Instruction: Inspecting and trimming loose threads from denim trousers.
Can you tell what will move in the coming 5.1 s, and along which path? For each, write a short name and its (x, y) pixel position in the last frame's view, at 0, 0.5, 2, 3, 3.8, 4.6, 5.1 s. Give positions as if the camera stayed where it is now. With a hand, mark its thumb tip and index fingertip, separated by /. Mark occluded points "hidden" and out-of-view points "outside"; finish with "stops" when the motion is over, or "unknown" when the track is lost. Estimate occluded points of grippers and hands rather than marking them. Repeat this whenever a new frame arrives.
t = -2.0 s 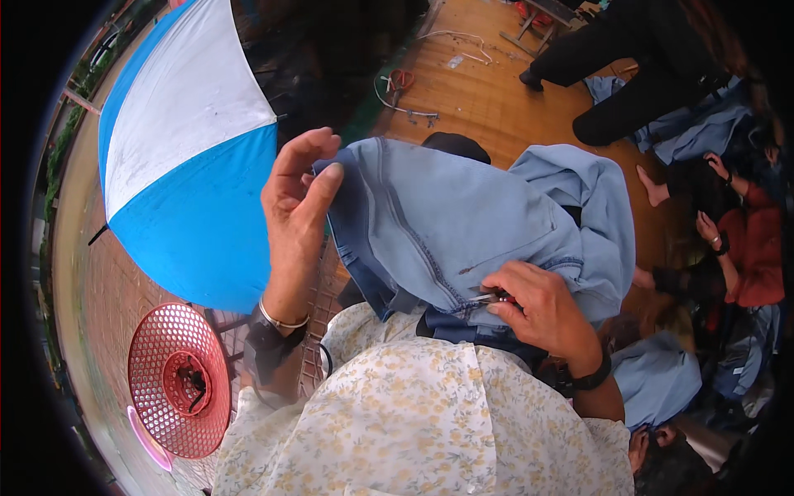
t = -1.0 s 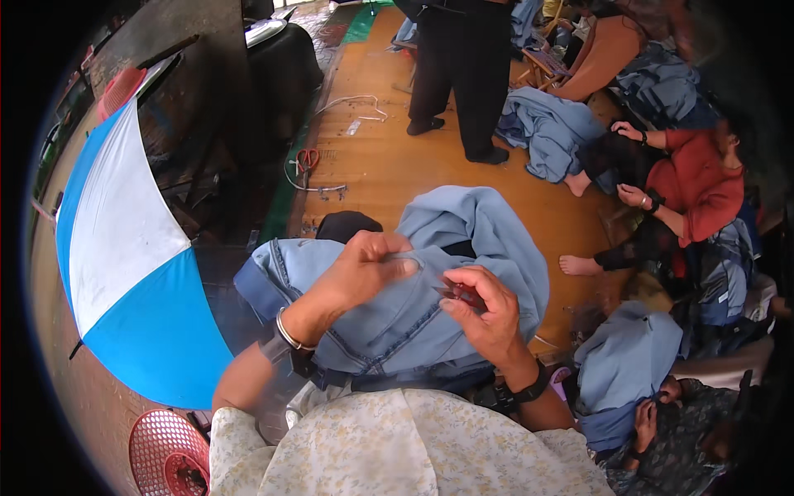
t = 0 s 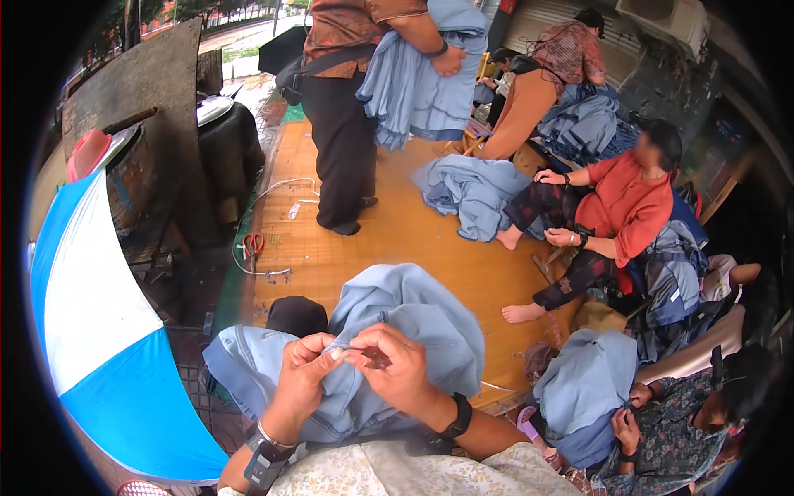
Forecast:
light blue denim trousers: (378, 316) (383, 314) (350, 376) (355, 375) (336, 369) (321, 336) (310, 247)
small red thread snips: (376, 360) hidden (395, 350) (397, 349) (409, 330) (459, 227) (550, 144)
left hand: (341, 352)/(345, 352) (341, 353)/(344, 353) (343, 350)/(353, 347) (349, 354)/(359, 351) (264, 358)/(260, 337) (183, 291)/(188, 285) (120, 167)/(137, 160)
right hand: (347, 352)/(359, 345) (354, 349)/(366, 349) (381, 359)/(387, 342) (383, 359)/(388, 343) (391, 342)/(383, 312) (439, 230)/(442, 230) (516, 144)/(516, 139)

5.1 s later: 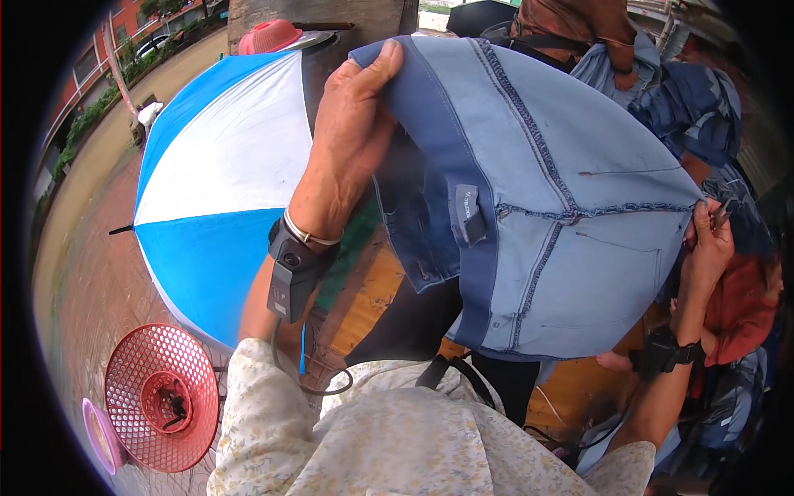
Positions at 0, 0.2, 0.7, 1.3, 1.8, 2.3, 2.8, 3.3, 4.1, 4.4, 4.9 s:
light blue denim trousers: (540, 205) (553, 189) (551, 233) (528, 280) (486, 309) (482, 298) (471, 297) (491, 284) (494, 284) (498, 283) (504, 282)
small red thread snips: (720, 216) (728, 217) (710, 245) (642, 289) (591, 317) (505, 351) (501, 342) (421, 302) (418, 304) (420, 303) (415, 308)
left hand: (390, 43)/(409, 48) (417, 11)/(434, 22) (470, 84)/(478, 95) (476, 190)/(490, 203) (399, 320)/(416, 317) (410, 305)/(426, 287) (410, 313)/(418, 298) (420, 324)/(430, 308) (422, 326)/(434, 313) stops
right hand: (697, 202)/(698, 198) (708, 208)/(709, 205) (692, 235)/(691, 236) (627, 292)/(630, 292) (589, 370)/(591, 366) (486, 361)/(480, 337) (481, 356)/(483, 329) (430, 309)/(422, 289) (429, 306)/(423, 292) stops

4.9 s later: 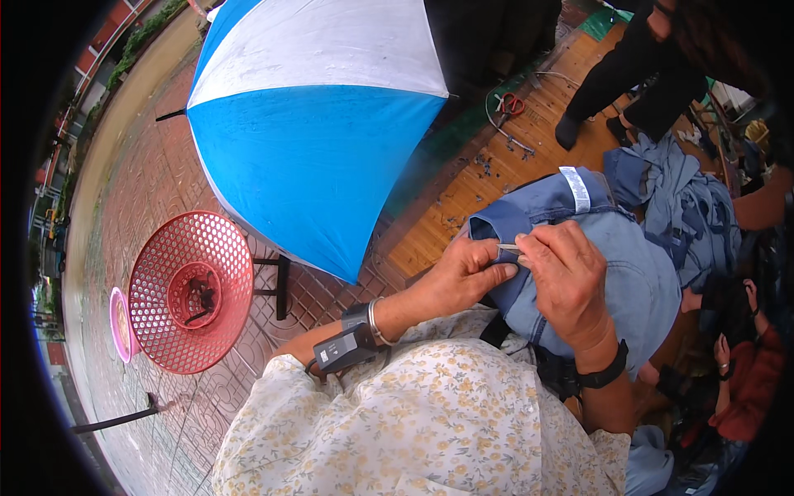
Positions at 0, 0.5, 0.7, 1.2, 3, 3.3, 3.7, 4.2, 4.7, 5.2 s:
light blue denim trousers: (610, 250) (578, 268) (572, 269) (572, 267) (581, 274) stops
small red thread snips: (512, 248) (617, 268) (600, 276) (600, 304) (578, 316) (579, 317) (592, 320) (582, 319) stops
left hand: (509, 273)/(522, 262) (519, 256)/(531, 232) (527, 278)/(533, 255) (543, 283)/(542, 283) (547, 300)/(547, 294) (547, 302)/(547, 294) (549, 301)/(547, 297) (550, 303)/(550, 290) (549, 302)/(549, 294) (544, 300)/(549, 298)
right hand: (531, 257)/(529, 237) (617, 276)/(619, 256) (598, 287)/(599, 267) (576, 305)/(589, 282) (563, 324)/(584, 305) (566, 321)/(582, 309) (575, 320)/(592, 307) (571, 325)/(586, 311) stops

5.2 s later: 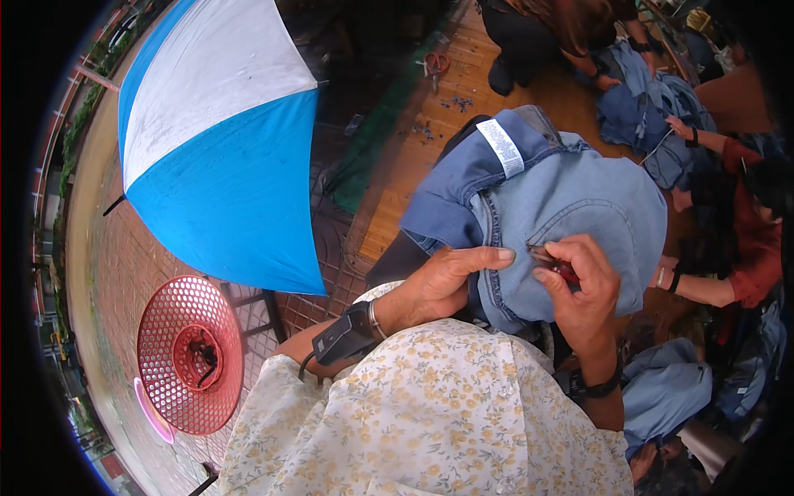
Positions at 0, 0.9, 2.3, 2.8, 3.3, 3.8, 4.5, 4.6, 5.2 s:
light blue denim trousers: (540, 217) (540, 218) (542, 220) (535, 216) (527, 221) (530, 199) (567, 225) (573, 234) (550, 217)
small red thread snips: (553, 264) (550, 262) (607, 266) (654, 191) (593, 204) (516, 241) (456, 217) stops
left hand: (505, 255)/(515, 249) (501, 256)/(515, 247) (479, 260)/(489, 253) (438, 232)/(456, 219) (401, 222)/(397, 212) (461, 223)/(440, 168) (454, 208)/(445, 171) (462, 215)/(457, 180) (429, 202)/(440, 178)
right hand: (542, 270)/(554, 252) (544, 268)/(554, 250) (584, 255)/(603, 229) (634, 183)/(639, 183) (578, 202)/(582, 188) (521, 243)/(515, 233) (465, 224)/(473, 225) (470, 226)/(478, 226) (468, 226)/(476, 231)

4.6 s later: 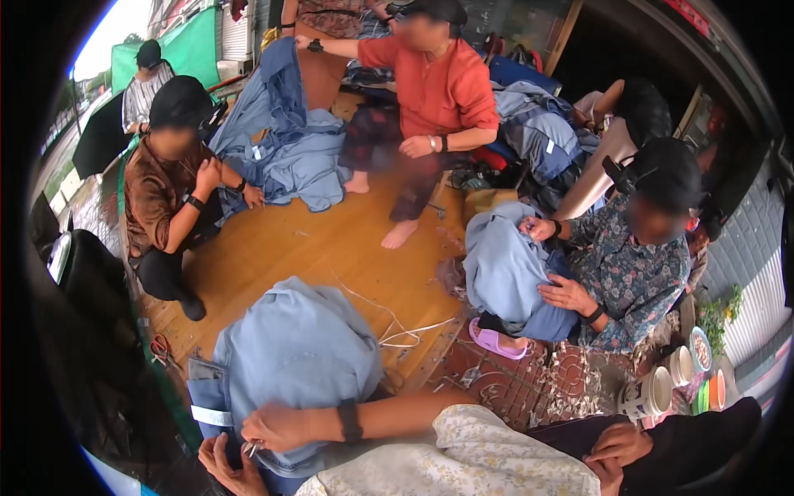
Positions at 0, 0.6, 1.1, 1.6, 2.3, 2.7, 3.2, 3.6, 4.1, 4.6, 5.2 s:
light blue denim trousers: (295, 363) (283, 369) (289, 371) (290, 371) (280, 377) (252, 386) (239, 400) (246, 415) (242, 424) (246, 418) (245, 406)
small red thread snips: (253, 448) (252, 452) (254, 454) (251, 456) (254, 465) (268, 419) (251, 431) (279, 407) (244, 424) (247, 406) (271, 406)
left hand: (247, 449)/(222, 439) (240, 457)/(222, 443) (235, 458)/(223, 446) (225, 459)/(220, 452) (227, 467)/(223, 459) (230, 449)/(230, 445) (233, 451)/(234, 444) (237, 452)/(240, 446) (242, 457)/(231, 447) (251, 458)/(239, 447) (256, 444)/(239, 432)
right hand: (260, 445)/(262, 440) (258, 448)/(263, 444) (260, 451)/(263, 446) (258, 452)/(261, 449) (261, 458)/(255, 456) (262, 430)/(253, 427) (246, 430)/(229, 433) (272, 425)/(272, 412) (243, 425)/(218, 428) (243, 428)/(228, 408) (272, 424)/(264, 424)

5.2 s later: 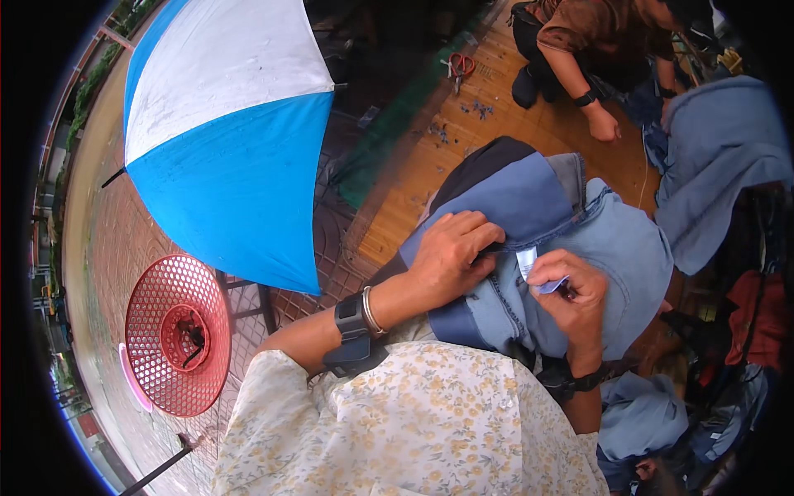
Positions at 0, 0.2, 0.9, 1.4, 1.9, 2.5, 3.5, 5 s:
light blue denim trousers: (546, 246) (554, 246) (591, 241) (560, 252) (549, 261) (561, 245) (552, 270) (543, 267)
small red thread snips: (566, 289) (566, 302) (553, 262) (605, 295) (648, 249) (646, 354) (592, 365) (570, 361)
left hand: (486, 257)/(501, 238) (489, 253)/(501, 244) (495, 263)/(504, 265) (484, 257)/(492, 255) (468, 255)/(476, 235) (434, 149)/(451, 137) (507, 215)/(491, 226) (452, 249)/(453, 259)
right hand: (535, 287)/(536, 280) (533, 306)/(541, 287) (525, 257)/(530, 248) (573, 292)/(582, 286) (631, 248)/(637, 233) (625, 337)/(631, 335) (571, 350)/(581, 350) (559, 336)/(562, 327)

